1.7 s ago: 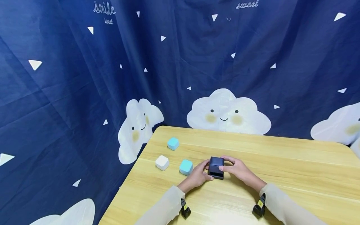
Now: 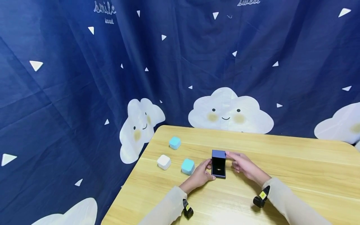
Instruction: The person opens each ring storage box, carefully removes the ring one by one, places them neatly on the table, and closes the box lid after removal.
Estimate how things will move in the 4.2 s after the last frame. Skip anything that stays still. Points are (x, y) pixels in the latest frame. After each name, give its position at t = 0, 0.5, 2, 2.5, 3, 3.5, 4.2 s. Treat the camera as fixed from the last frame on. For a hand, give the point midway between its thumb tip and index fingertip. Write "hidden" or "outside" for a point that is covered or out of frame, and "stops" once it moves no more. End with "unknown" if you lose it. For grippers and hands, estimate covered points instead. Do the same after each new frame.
gold ring: (219, 169) (219, 169) hidden hidden (219, 171) (218, 183) (216, 189)
right hand: (226, 154) (228, 155) (218, 171) (219, 171) (220, 172) (218, 183) (215, 189)

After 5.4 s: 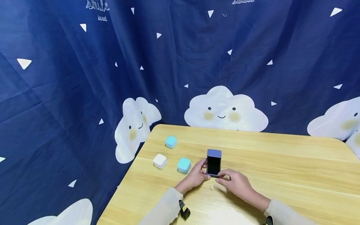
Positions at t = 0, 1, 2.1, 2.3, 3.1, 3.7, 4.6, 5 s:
right hand: (216, 180) (220, 153) (218, 154) (218, 155) (217, 159) (217, 163) (215, 167) (215, 167)

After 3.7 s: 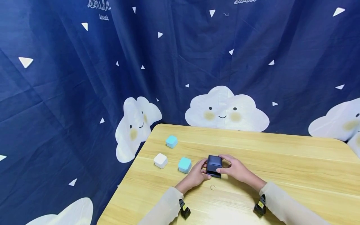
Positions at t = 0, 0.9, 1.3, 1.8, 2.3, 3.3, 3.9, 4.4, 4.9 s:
left hand: (209, 168) (209, 169) (209, 169) (209, 168) (201, 160) (166, 152) (153, 154) (152, 158) (156, 161)
right hand: (217, 163) (216, 167) (216, 167) (216, 166) (213, 153) (177, 147) (168, 149) (166, 153) (164, 158)

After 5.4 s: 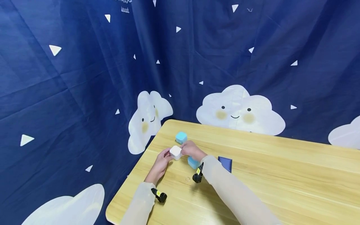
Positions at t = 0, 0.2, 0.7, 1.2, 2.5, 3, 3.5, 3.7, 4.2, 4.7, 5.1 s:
white ring box: (175, 153) (177, 152) (182, 148) (191, 146) (214, 146) (215, 146) (220, 146) (225, 147) (236, 149) (247, 153) (256, 159)
left hand: (172, 153) (173, 152) (178, 148) (187, 146) (212, 145) (213, 145) (219, 146) (223, 147) (235, 151) (247, 155) (255, 160)
right hand: (180, 152) (181, 151) (186, 148) (196, 146) (218, 145) (219, 146) (224, 146) (228, 147) (240, 151) (251, 156) (260, 161)

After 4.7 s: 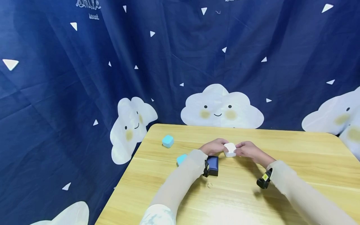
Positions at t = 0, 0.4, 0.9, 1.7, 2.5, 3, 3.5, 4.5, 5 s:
white ring box: (230, 149) (238, 154) (246, 160) (251, 168) stops
left hand: (230, 151) (238, 155) (246, 161) (249, 171) stops
right hand: (235, 151) (243, 156) (251, 162) (256, 170) (254, 165) (253, 166) (253, 168) (253, 165) (253, 161)

